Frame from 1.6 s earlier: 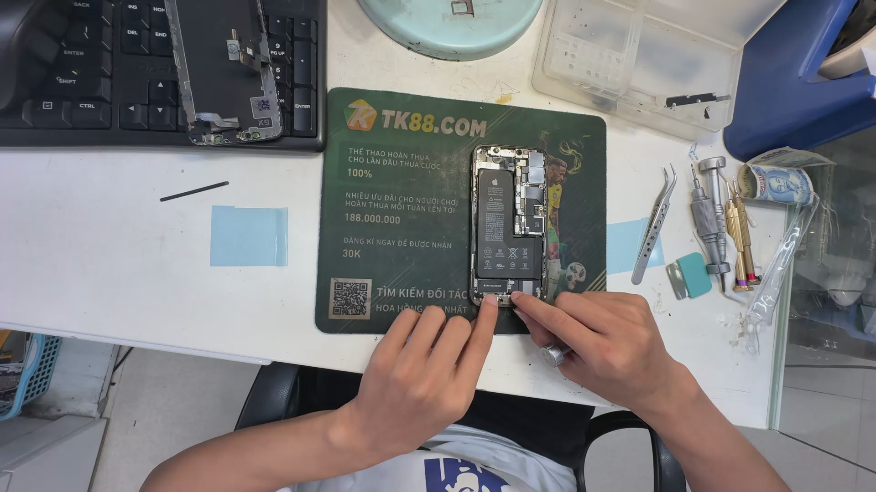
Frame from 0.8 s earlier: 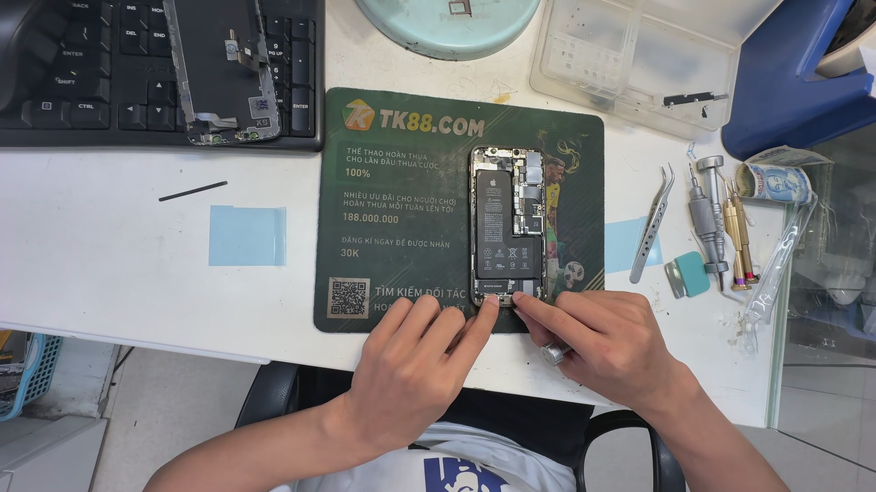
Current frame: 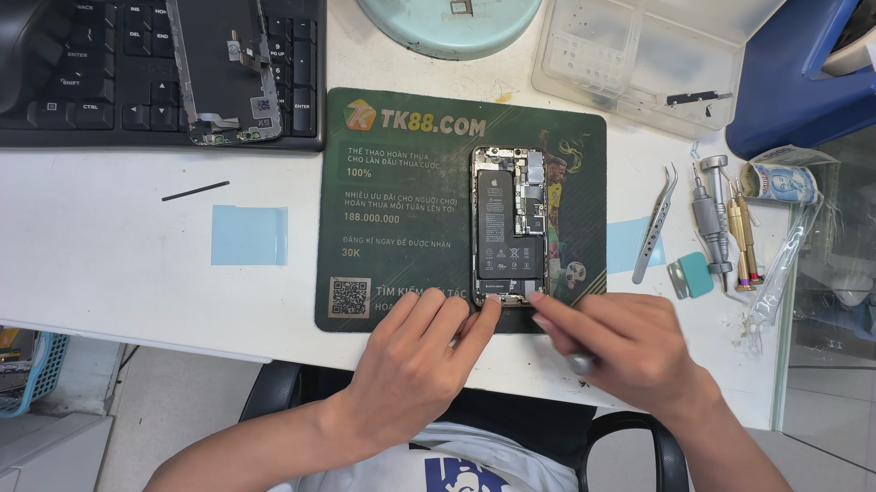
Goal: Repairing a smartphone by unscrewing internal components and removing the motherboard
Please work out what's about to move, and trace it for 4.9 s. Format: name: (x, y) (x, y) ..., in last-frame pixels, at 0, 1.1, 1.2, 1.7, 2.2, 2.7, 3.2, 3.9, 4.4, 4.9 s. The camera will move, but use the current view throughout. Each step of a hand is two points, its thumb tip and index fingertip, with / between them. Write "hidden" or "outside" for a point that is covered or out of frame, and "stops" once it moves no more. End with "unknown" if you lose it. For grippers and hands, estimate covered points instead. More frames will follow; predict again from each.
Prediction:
silver precision screwdriver: (579, 361) (606, 285) (605, 286) (599, 289) (585, 294) (570, 299) (571, 304) (620, 297) (602, 275) (598, 279)
left hand: (469, 306)/(488, 300) (480, 313)/(489, 300) (480, 312)/(490, 300) (477, 311)/(489, 298) (479, 310)/(486, 299) (488, 327)/(481, 322) (497, 319)/(493, 301) (504, 330)/(490, 302) (492, 329)/(492, 314) (490, 317)/(479, 324)
right hand: (547, 316)/(535, 297) (569, 297)/(627, 248) (566, 298)/(624, 251) (560, 300)/(610, 256) (566, 309)/(550, 317) (554, 311)/(547, 271) (540, 324)/(562, 268) (589, 319)/(668, 227) (574, 285)/(642, 236) (570, 289)/(632, 245)

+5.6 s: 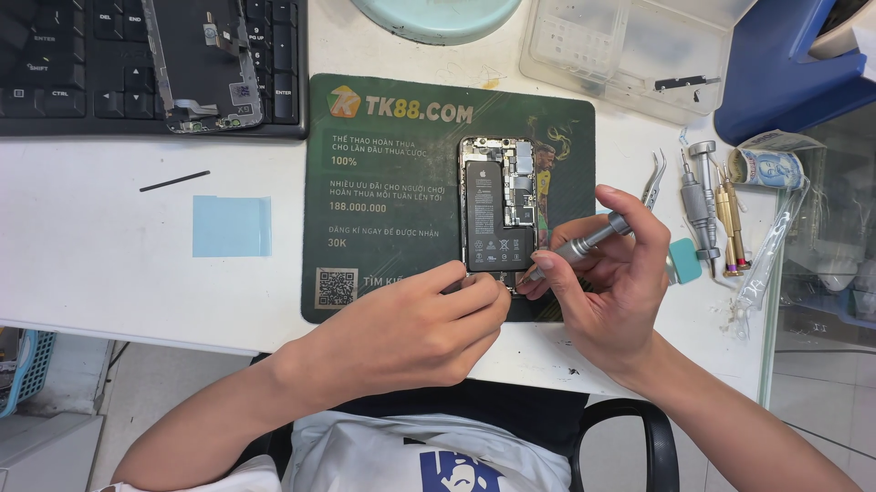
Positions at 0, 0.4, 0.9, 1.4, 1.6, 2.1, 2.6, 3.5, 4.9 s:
silver precision screwdriver: (580, 247) (581, 247) (614, 231) (614, 229) (616, 229) (619, 225) (624, 225) (581, 263) (541, 293)
left hand: (482, 306)/(467, 314) (485, 305)/(469, 312) (483, 305)/(465, 317) (483, 304)/(470, 310) (485, 305)/(469, 312) (485, 305)/(472, 308) (484, 303)/(477, 303) (485, 303)/(466, 312) (484, 308)/(492, 289)
right hand: (542, 256)/(601, 199) (544, 254)/(602, 199) (593, 206)/(637, 178) (590, 209)/(634, 177) (593, 208)/(636, 179) (601, 203)/(638, 175) (605, 207)/(648, 176) (542, 272)/(608, 225) (539, 328)/(547, 298)

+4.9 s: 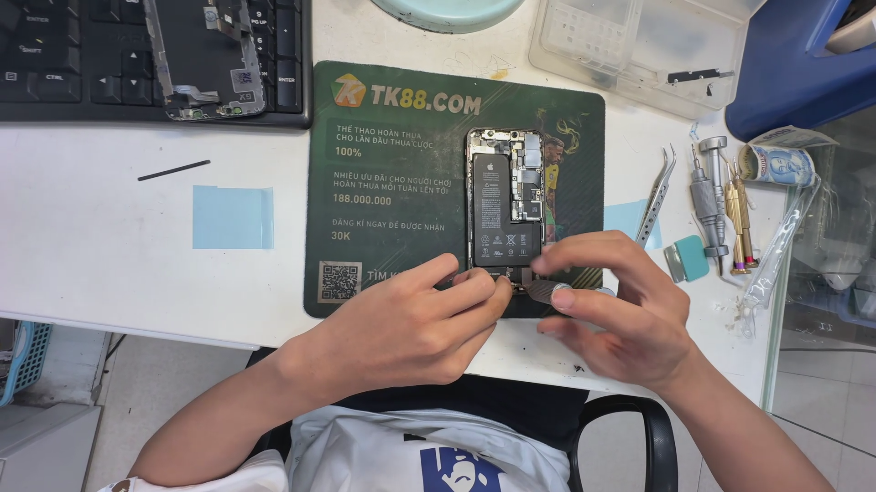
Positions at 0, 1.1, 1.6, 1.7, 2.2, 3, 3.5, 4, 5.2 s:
silver precision screwdriver: (550, 292) (548, 291) (545, 297) (547, 294) (541, 299) (793, 120) outside outside outside
left hand: (491, 307)/(499, 287) (488, 293)/(476, 298) (487, 294)/(482, 293) (481, 298)/(488, 289) stops
right hand: (547, 328)/(556, 297) (543, 312)/(560, 288) (544, 311)/(556, 298) (539, 314)/(561, 289) (556, 310)/(554, 301) (759, 111)/outside outside outside outside

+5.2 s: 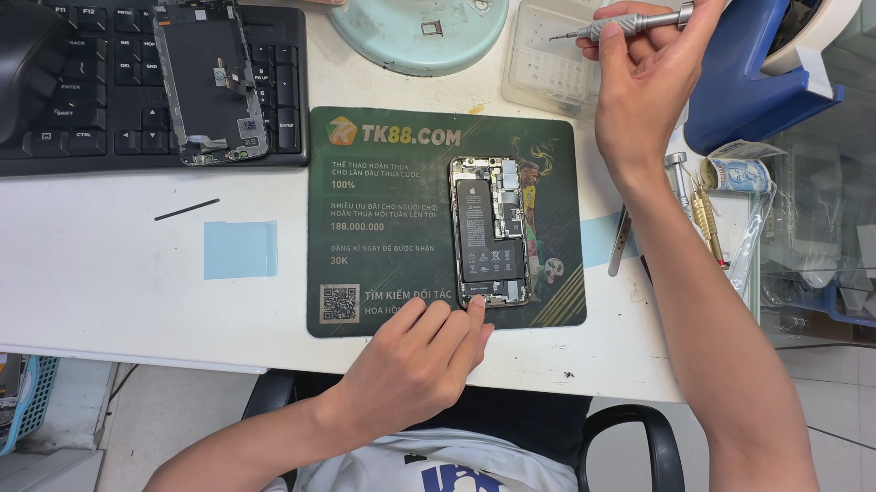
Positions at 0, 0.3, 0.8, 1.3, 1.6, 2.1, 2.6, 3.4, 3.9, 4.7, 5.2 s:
silver precision screwdriver: (630, 25) (681, 60) (616, 250) (552, 294) (558, 290) (702, 159) (665, 98) (618, 19) (603, 246) (551, 272) (551, 274)
left hand: (490, 323)/(480, 304) (488, 329)/(480, 303) (491, 336)/(477, 325) (487, 332)/(470, 323) (462, 317)/(464, 311) (397, 239)/(404, 231) (397, 242)/(395, 236) (404, 252)/(404, 240) (490, 304)/(482, 287) (485, 307)/(485, 299) (485, 310)/(484, 298)
right hand: (617, 22)/outside (647, 64)/(750, 10) (595, 260)/(644, 206) (536, 305)/(573, 249) (547, 301)/(588, 246) (683, 151)/(756, 107) outside (623, 8)/outside (603, 254)/(625, 202) (548, 276)/(566, 229) (545, 280)/(566, 232)

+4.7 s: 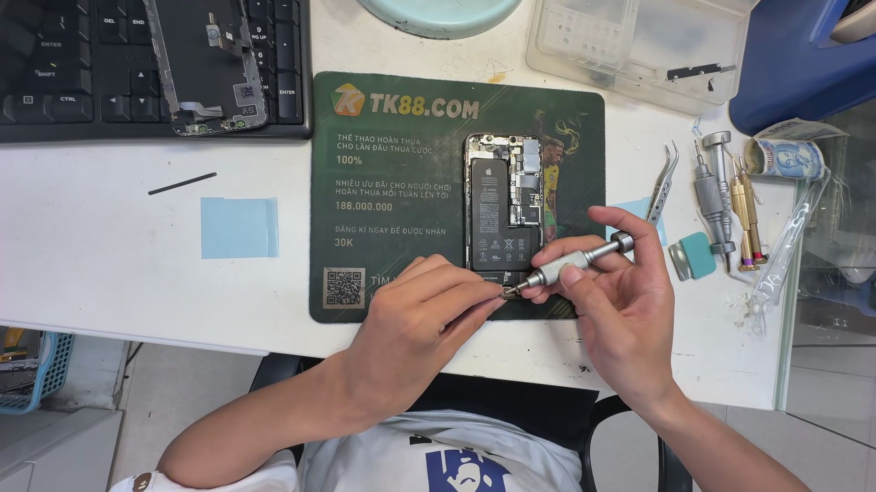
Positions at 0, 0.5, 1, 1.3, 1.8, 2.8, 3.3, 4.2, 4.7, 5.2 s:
silver precision screwdriver: (572, 264) (572, 267) (544, 265) (527, 264) (503, 272) hidden hidden (491, 284) (566, 120) outside
left hand: (498, 299)/(498, 291) (498, 303)/(497, 290) (471, 298)/(470, 292) (462, 303)/(469, 291) (462, 302)/(467, 290) (462, 297)/(456, 303) (461, 297)/(458, 300) (464, 301)/(463, 300) (474, 306)/(474, 295) (473, 302)/(470, 296)
right hand: (569, 269)/(591, 217) (565, 272)/(591, 221) (531, 284)/(582, 228) (513, 279)/(546, 234) (504, 289)/(521, 252) (470, 279)/(495, 279) (479, 286)/(484, 280) (499, 300)/(466, 255) outside outside

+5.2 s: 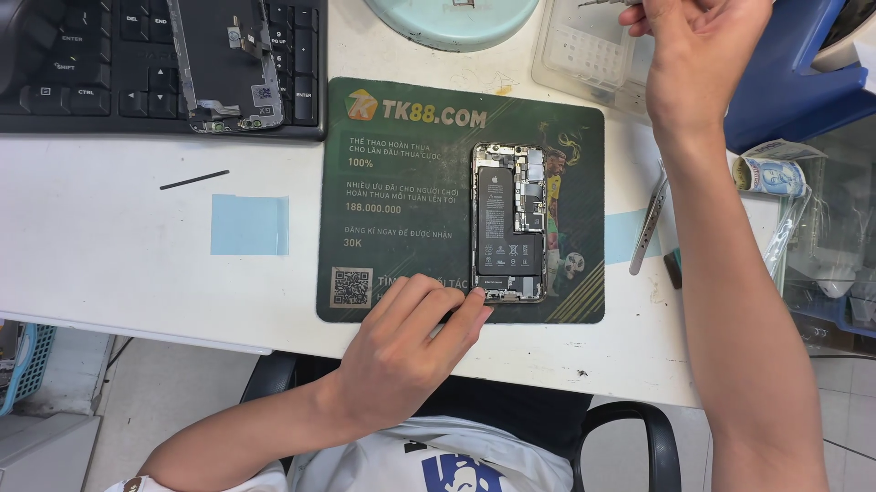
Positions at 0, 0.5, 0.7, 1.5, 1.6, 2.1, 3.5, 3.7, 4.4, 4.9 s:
silver precision screwdriver: (632, 1) (583, 225) (557, 256) (548, 259) (548, 260) (546, 261) (545, 262) (543, 264) (542, 279) (535, 281)
left hand: (478, 305)/(476, 298) (478, 302)/(471, 280) (484, 301)/(477, 288) (474, 296)/(472, 299) (474, 295)/(471, 300) (473, 296)/(469, 301) (472, 296)/(469, 303) (472, 296)/(469, 302) (486, 300)/(468, 277) (486, 300)/(468, 278)
right hand: outside (584, 228)/(604, 167) (559, 258)/(577, 203) (547, 263)/(562, 213) (547, 263)/(562, 213) (544, 264)/(559, 215) (542, 265)/(558, 217) (540, 265)/(556, 219) (534, 290)/(570, 248) (528, 290)/(559, 253)

